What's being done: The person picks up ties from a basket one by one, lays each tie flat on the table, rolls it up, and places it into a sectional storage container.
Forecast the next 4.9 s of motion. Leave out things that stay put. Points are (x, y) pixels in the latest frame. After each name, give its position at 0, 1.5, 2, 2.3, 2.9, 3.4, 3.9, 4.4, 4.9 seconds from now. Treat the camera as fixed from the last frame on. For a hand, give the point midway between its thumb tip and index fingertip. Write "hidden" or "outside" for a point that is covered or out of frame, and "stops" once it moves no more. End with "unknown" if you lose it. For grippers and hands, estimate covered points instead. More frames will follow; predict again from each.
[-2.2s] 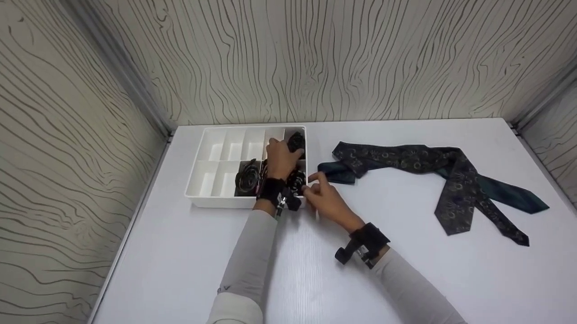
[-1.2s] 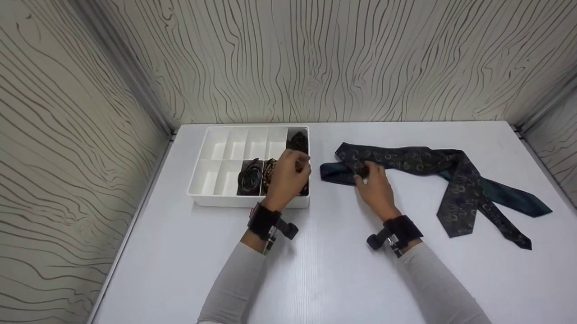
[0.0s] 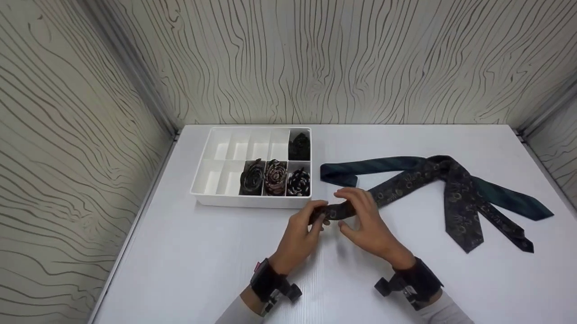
dark floral patterned tie: (417, 177) (356, 220) (346, 223) (347, 228) (347, 228) (348, 228) (349, 229) (352, 229) (357, 229)
left hand: (333, 218) (238, 218) (220, 220) (218, 219) (208, 216) (208, 217) (215, 219) (223, 218) (237, 217)
right hand: (343, 218) (426, 221) (456, 236) (468, 237) (453, 255) (469, 234) (410, 229) (393, 242) (393, 241)

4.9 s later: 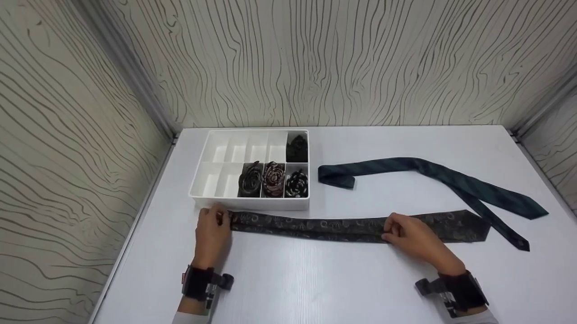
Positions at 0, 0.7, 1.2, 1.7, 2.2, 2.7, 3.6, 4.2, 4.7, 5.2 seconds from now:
dark floral patterned tie: (355, 229) (359, 230) (363, 230) (366, 230) (388, 226) (388, 225) (370, 229) (373, 228) (374, 229) (378, 230)
left hand: (236, 220) (246, 221) (262, 224) (267, 225) (270, 237) (260, 232) (264, 242) (275, 231) (276, 234) (282, 243)
right hand: (391, 241) (391, 241) (391, 242) (390, 241) (353, 238) (349, 242) (310, 243) (273, 235) (278, 236) (286, 240)

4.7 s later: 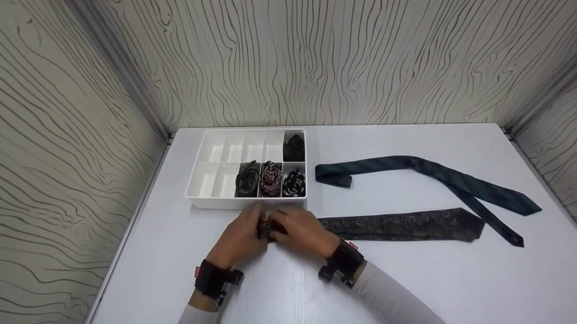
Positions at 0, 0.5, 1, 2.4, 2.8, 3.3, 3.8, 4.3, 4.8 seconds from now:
left hand: (274, 234) (280, 242) (288, 246) (290, 247) (296, 247) (301, 249) (304, 248) (306, 250) (309, 250)
right hand: (276, 235) (284, 239) (292, 243) (306, 246) (304, 245) (305, 246) (312, 251) stops

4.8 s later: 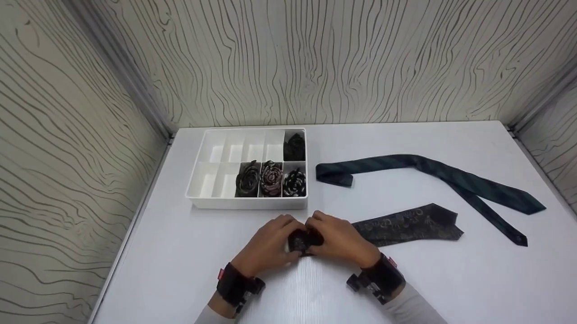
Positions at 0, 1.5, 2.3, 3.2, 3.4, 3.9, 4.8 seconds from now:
dark floral patterned tie: (379, 231) (371, 230) (315, 240) (314, 243) stops
left hand: (309, 250) (319, 251) stops
right hand: (313, 248) (318, 249) (323, 250) stops

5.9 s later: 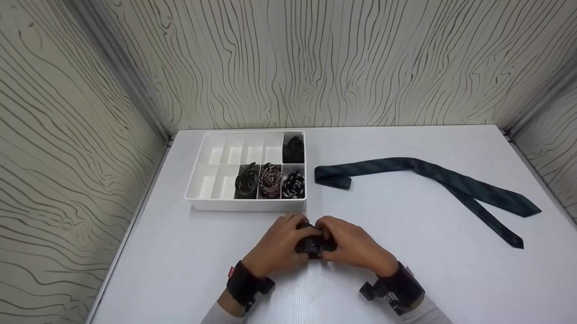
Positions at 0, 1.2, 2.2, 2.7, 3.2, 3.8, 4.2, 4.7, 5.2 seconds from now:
dark floral patterned tie: (315, 243) (322, 236) (313, 222) (314, 228) (296, 199) (286, 158) (272, 138) (268, 142) (273, 144)
left hand: (320, 251) (323, 229) (321, 229) (320, 237) (305, 210) (294, 170) (280, 150) (276, 154) (280, 155)
right hand: (327, 249) (336, 241) (324, 231) (323, 237) (323, 210) (311, 196) stops

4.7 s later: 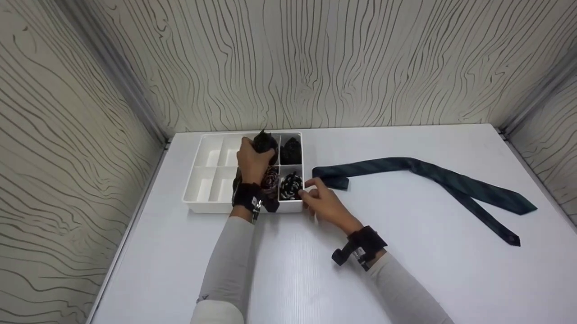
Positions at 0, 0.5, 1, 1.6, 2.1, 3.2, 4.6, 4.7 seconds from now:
teal striped tie: (420, 167) (420, 167) (420, 167) (420, 167) (420, 167) (419, 170) (354, 218) (349, 218)
left hand: (273, 156) (278, 156) (278, 156) (282, 152) (293, 158) (334, 219) (247, 225) (239, 227)
right hand: (308, 197) (308, 197) (308, 197) (308, 197) (311, 196) (333, 222) (369, 224) (377, 224)

